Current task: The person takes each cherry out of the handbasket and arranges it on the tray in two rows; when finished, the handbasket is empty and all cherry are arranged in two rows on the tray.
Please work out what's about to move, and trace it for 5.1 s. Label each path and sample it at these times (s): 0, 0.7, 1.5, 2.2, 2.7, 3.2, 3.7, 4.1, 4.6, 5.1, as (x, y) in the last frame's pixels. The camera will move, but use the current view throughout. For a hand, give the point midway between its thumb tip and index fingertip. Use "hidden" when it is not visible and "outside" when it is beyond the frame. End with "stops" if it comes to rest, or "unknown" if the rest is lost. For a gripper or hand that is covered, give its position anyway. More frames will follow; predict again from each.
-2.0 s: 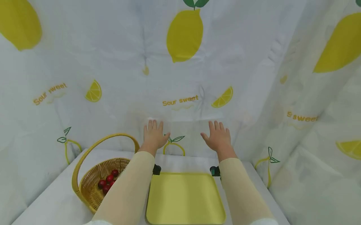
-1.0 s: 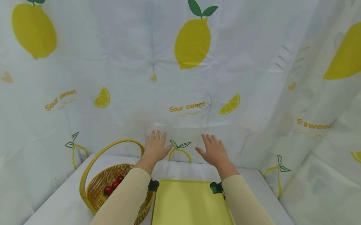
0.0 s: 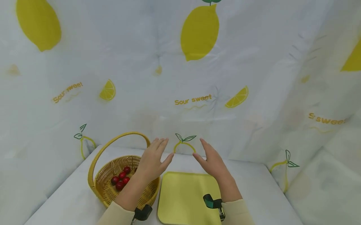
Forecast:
dark red cherry: hidden hidden (134, 179) (134, 179) (134, 179) (134, 180) (133, 180) (135, 178) (146, 173) (157, 168)
left hand: (174, 148) (145, 166) (89, 181) (107, 188) (109, 193) stops
right hand: (201, 148) (182, 159) (164, 161) (141, 173) (136, 178) (136, 183) (137, 187) (138, 181) (149, 178) (160, 172)

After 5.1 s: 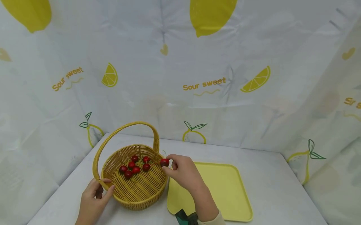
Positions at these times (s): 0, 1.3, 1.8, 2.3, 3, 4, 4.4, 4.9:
dark red cherry: (165, 162) (179, 163) (178, 165) stops
right hand: (167, 166) (182, 165) (181, 167) (180, 167) (182, 157) (159, 158) (145, 165) (141, 166)

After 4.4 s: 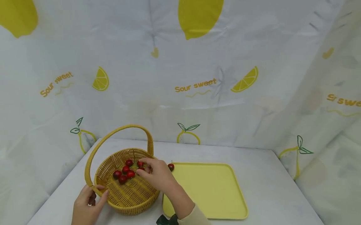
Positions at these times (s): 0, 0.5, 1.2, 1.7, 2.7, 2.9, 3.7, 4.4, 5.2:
deep red cherry: hidden hidden (140, 170) (139, 173) (144, 166) (147, 164) (172, 153) (189, 156) (186, 167)
right hand: (140, 168) (136, 169) (141, 172) (142, 177) (146, 168) (149, 167) (175, 155) (193, 158) (189, 169)

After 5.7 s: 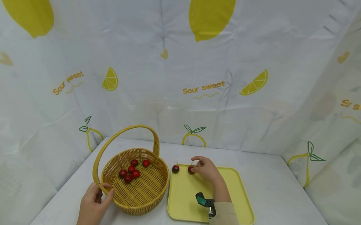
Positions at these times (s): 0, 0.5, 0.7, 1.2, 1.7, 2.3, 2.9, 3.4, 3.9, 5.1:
bright red cherry: (136, 174) (136, 174) (136, 174) (136, 174) (136, 174) (136, 174) (135, 174) (136, 175) (137, 168) (174, 159)
right hand: (195, 165) (192, 155) (187, 153) (168, 158) (145, 163) (137, 170) (139, 174) (139, 176) (140, 168) (176, 161)

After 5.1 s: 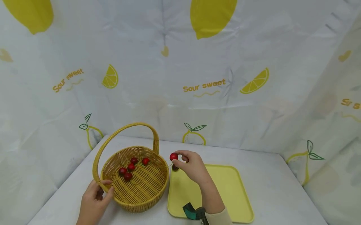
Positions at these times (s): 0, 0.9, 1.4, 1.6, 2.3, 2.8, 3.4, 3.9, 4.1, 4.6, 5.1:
bright red cherry: (174, 157) (209, 156) (209, 166) stops
right hand: (176, 159) (212, 158) (213, 168) (213, 168) (214, 165) (210, 155) (193, 153) (173, 159) (164, 160) (144, 157) (142, 153)

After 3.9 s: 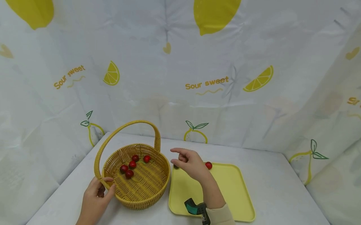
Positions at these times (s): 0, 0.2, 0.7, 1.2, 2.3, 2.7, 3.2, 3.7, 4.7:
red cherry: (147, 159) (147, 159) (147, 159) (147, 159) (144, 165) (142, 165) (147, 160) (169, 160) (207, 155)
right hand: (174, 157) (166, 159) (146, 155) (143, 151) (146, 168) (144, 167) (149, 162) (169, 162) (210, 156)

